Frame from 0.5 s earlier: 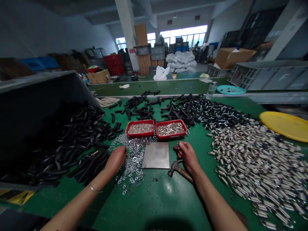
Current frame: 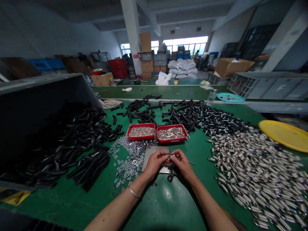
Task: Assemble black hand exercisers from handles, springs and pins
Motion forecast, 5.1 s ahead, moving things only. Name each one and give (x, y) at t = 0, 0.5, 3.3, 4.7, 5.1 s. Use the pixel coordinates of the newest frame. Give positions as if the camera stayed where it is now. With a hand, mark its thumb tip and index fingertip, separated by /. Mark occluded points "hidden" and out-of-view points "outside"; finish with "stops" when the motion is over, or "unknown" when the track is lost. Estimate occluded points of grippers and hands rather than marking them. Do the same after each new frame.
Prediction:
curved black plastic handle: (163, 164) (160, 168) (158, 162) (141, 162) (144, 154)
steel coil spring: (169, 157) (168, 160) (163, 150) (140, 149) (146, 144)
left hand: (169, 156)/(169, 155) (167, 158)/(167, 157) (164, 155)/(163, 158) (143, 149)/(147, 152) (148, 144)/(150, 146)
right hand: (172, 156)/(173, 155) (171, 156)/(171, 156) (163, 149)/(162, 150) (155, 143)/(154, 144) (156, 147)/(156, 148)

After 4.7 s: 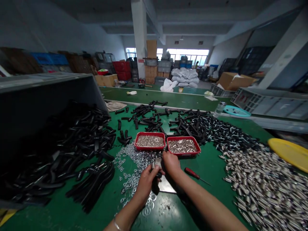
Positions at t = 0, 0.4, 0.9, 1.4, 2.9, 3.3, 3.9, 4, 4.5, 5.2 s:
curved black plastic handle: (155, 182) (159, 171) (166, 170) (167, 176) (171, 175) (168, 175) (163, 166) (163, 167) (163, 169) (168, 174)
steel coil spring: (154, 165) (160, 160) (167, 160) (163, 157) (171, 158) (169, 159) (164, 158) (164, 159) (166, 162) (167, 164)
black-knobbed adjusting screw: hidden hidden hidden (202, 152) hidden (176, 172) (170, 168) (170, 169) (171, 173) (174, 175)
left hand: (159, 166)/(161, 169) (164, 160)/(164, 162) (170, 162)/(170, 164) (169, 161)/(169, 162) (177, 160)/(176, 164) (175, 161)/(173, 162) (168, 160)/(167, 165) (168, 162)/(167, 165) (170, 165)/(168, 169) (170, 167)/(171, 168)
right hand: (167, 156)/(164, 157) (173, 165)/(171, 165) (172, 173)/(172, 170) (201, 154)/(198, 153) unknown

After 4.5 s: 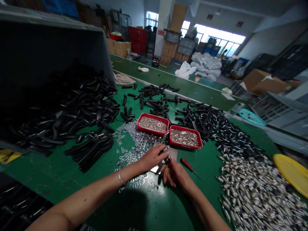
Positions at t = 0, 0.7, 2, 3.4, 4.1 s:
curved black plastic handle: (161, 155) (166, 161) (167, 168) (160, 154) (160, 154)
steel coil spring: (166, 149) (166, 150) (171, 159) hidden (173, 158)
black-knobbed adjusting screw: (168, 160) (171, 163) (174, 168) hidden hidden
left hand: (169, 153)/(166, 155) (169, 154)/(170, 156) (173, 158)/(173, 160) (193, 163)/(194, 164) (172, 192)/(175, 188)
right hand: (170, 160)/(166, 171) (171, 164)/(168, 169) (175, 170)/(172, 171) (201, 194)/(195, 194) (178, 194)/(173, 197)

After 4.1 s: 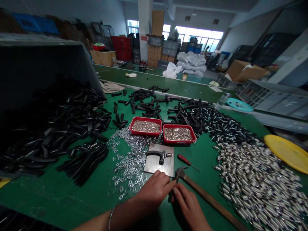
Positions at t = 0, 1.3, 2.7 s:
wooden-handled claw hammer: (201, 192) (179, 159) (199, 160)
curved black plastic handle: (155, 154) (159, 157) (176, 174)
steel coil spring: (168, 155) (169, 155) (182, 163)
left hand: (171, 188)/(174, 184) (163, 165)/(164, 143) (148, 113)/(145, 113)
right hand: (177, 188)/(173, 193) (179, 164)/(177, 158) (180, 163)/(175, 166)

